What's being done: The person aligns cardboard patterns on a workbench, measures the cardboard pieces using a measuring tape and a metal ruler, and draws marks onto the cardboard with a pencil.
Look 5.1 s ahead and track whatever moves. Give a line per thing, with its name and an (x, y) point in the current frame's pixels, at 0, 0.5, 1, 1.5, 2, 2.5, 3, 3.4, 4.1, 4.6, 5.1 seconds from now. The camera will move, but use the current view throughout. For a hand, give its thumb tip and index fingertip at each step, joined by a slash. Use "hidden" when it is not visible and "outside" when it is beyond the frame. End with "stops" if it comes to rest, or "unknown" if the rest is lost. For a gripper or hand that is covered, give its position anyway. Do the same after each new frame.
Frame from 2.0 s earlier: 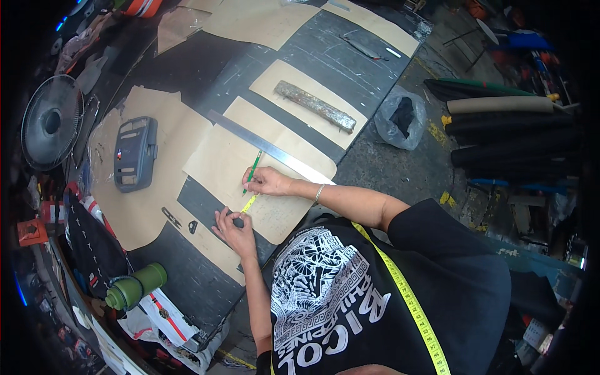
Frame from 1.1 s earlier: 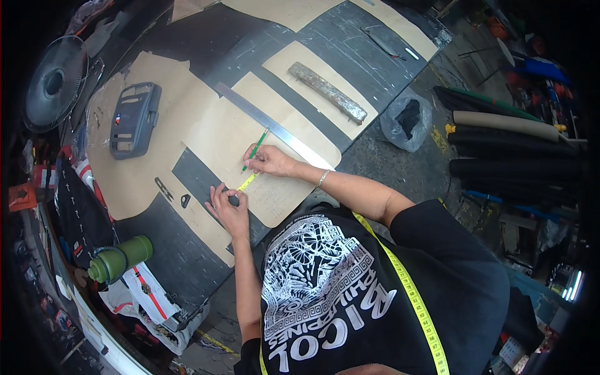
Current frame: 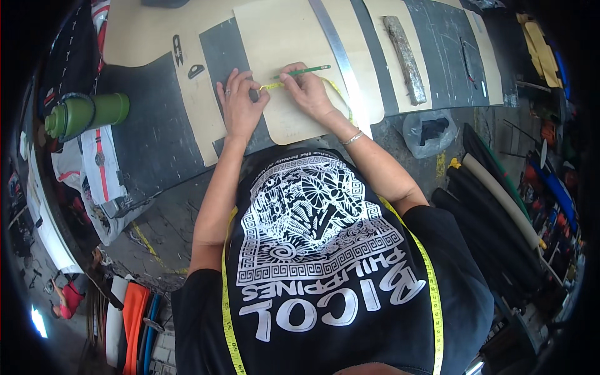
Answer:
green pencil: (303, 71) (312, 62) (319, 55) (344, 51) (301, 71) (306, 71) (307, 70) (306, 71) (320, 67) (320, 68) (314, 70)
yellow measuring tape: (274, 86) (278, 86) (282, 85) (288, 84) (273, 88) (273, 87) stops
right hand: (284, 79)/(285, 76) (295, 67)/(296, 68) (305, 58)/(305, 58) (326, 49)/(324, 49) (282, 77)/(283, 75) (288, 78)/(293, 75) (289, 78)/(294, 75) (288, 78)/(294, 77) (300, 74)/(307, 73) stops

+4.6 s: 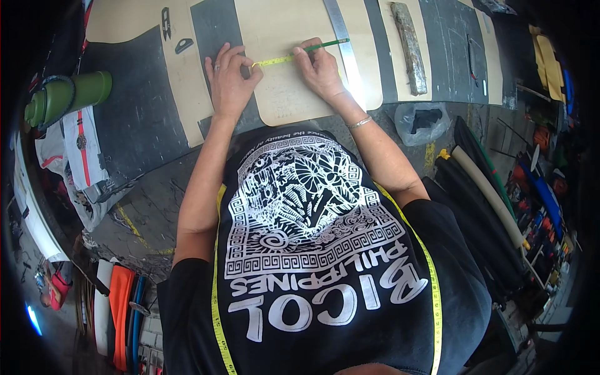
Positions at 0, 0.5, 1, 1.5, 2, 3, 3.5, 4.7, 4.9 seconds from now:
green pencil: (321, 46) (315, 47) (316, 82) (369, 140) (378, 136) (397, 144) (393, 135) (315, 132) (315, 117)
yellow measuring tape: (274, 61) (273, 62) (286, 63) (356, 112) (368, 111) (381, 115) (382, 112) (297, 105) (289, 94)
long metal ruler: (344, 45) (344, 45) (344, 45) (350, 42) (347, 41) (344, 20) (350, 50) (370, 67) (370, 67)
cardboard pattern with rounded corners: (304, 34) (304, 34) (304, 34) (316, 39) (303, 36) (300, 21) (296, 36) stops
left hand: (260, 68)/(251, 65) (259, 69)/(251, 66) (254, 67)/(245, 62) (250, 22)/(249, 8) (248, 14)/(245, 2) (238, 49)/(225, 31) (254, 78)/(235, 66) (297, 120)/(312, 89) (292, 104)/(294, 97)
right hand: (298, 51)/(305, 51) (295, 53)/(303, 52) (324, 78)/(314, 67) (362, 129)/(373, 132) (371, 120)/(369, 134) (384, 124)/(388, 137) (389, 121)/(386, 123) (306, 122)/(307, 117) (304, 106)/(306, 100)

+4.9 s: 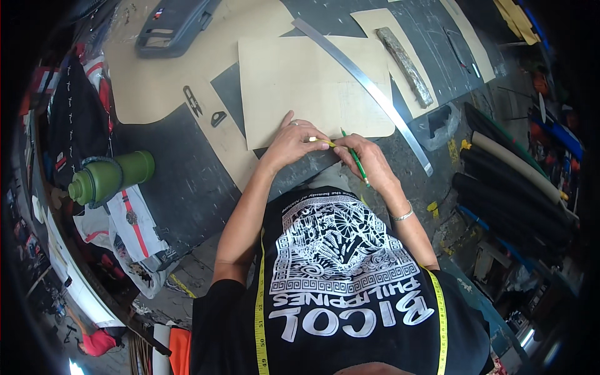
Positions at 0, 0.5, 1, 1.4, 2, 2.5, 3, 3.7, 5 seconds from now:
green pencil: (354, 157) (365, 133) (366, 133) (367, 130) (372, 132) (372, 131) (371, 131) hidden (372, 132)
yellow measuring tape: (326, 142) (335, 127) (332, 126) (333, 125) (337, 125) (336, 126) (334, 126) hidden (335, 126)
left hand: (331, 150)/(329, 143) (320, 128)/(316, 128) (316, 129)/(311, 128) stops
right hand: (342, 150)/(342, 144) (356, 124)/(356, 118) (354, 125)/(355, 120) (355, 123)/(357, 116) (360, 122)/(363, 115) stops

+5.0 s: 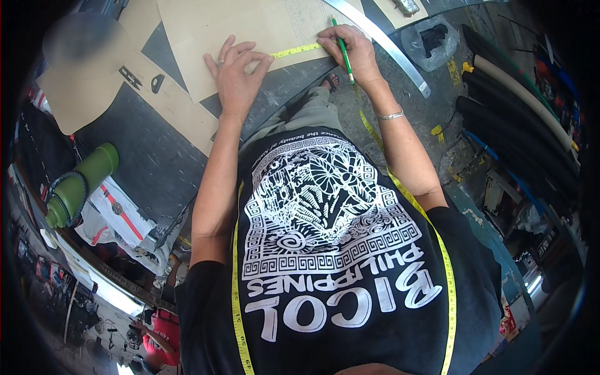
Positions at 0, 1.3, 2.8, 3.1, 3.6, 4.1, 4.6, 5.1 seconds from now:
green pencil: (343, 50) (343, 49) (316, 38) (315, 39) (339, 35) (334, 15) stops
yellow measuring tape: (294, 51) (295, 49) (280, 52) (281, 53) (291, 50) (283, 32) stops
right hand: (325, 42)/(328, 38) (325, 41)/(328, 35) (290, 47)/(296, 43) (289, 48)/(295, 44) (312, 33)/(317, 30) (308, 13)/(314, 11) stops

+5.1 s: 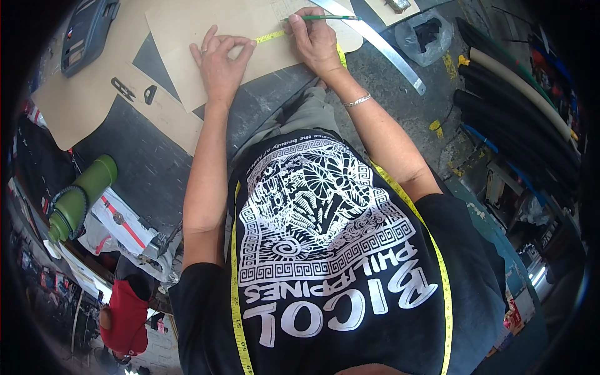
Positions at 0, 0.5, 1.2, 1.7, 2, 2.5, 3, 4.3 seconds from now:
green pencil: (322, 18) (297, 19) (292, 22) (357, 29) (397, 74) (331, 110) (339, 100) (326, 76)
yellow measuring tape: (271, 36) (257, 40) (248, 43) (277, 43) (404, 176) stops
long metal ruler: (354, 21) (354, 21) (354, 21) (330, 5) (320, 2) (262, 27) (278, 54) (287, 63)
cardboard pattern with rounded corners: (249, 29) (249, 29) (249, 29) (249, 29) (248, 23) (258, 29) (267, 29) (267, 29)
left hand: (257, 44)/(250, 44) (258, 44)/(251, 43) (260, 45)/(252, 44) (265, 53)/(257, 50) (193, 69)/(187, 64) (202, 81)/(192, 70) (288, 71)/(273, 24) (289, 66)/(261, 15)
right hand: (294, 18)/(301, 16) (271, 28)/(278, 24) (268, 33)/(275, 28) (341, 8)/(339, 1) (380, 56)/(393, 53) (312, 100)/(321, 85) (326, 81)/(322, 67) (308, 66)/(315, 64)

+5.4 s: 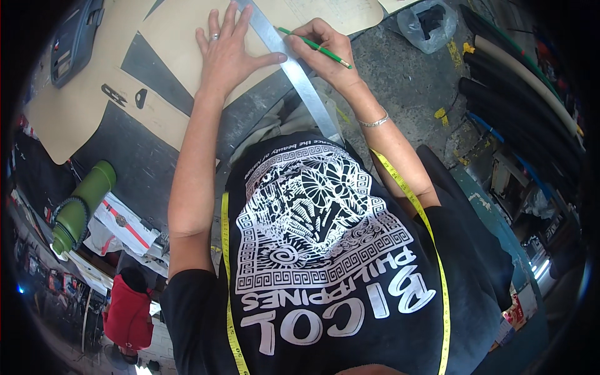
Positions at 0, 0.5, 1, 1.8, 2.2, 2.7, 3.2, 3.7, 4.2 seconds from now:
green pencil: (316, 47) (321, 55) (327, 67) (351, 111) (369, 122) (352, 114) (400, 149) (354, 99) (444, 59)
yellow measuring tape: (403, 186) (403, 186) (403, 186) (403, 186) (403, 186) (403, 186) (403, 186) (316, 104) (250, 103)
long metal ruler: (282, 53) (281, 54) (279, 57) (287, 32) (265, 38) (255, 39) (253, 33) stops
cardboard pattern with rounded corners: (257, 22) (257, 22) (257, 22) (237, 26) (249, 57) (270, 31) (248, 31) stops
right hand: (295, 42)/(298, 38) (303, 50)/(308, 47) (307, 63)/(310, 60) (327, 108)/(339, 87) (349, 116)/(361, 96) (333, 110)/(343, 90) (379, 147)/(388, 134) (343, 139)/(316, 73) (417, 36)/(411, 30)

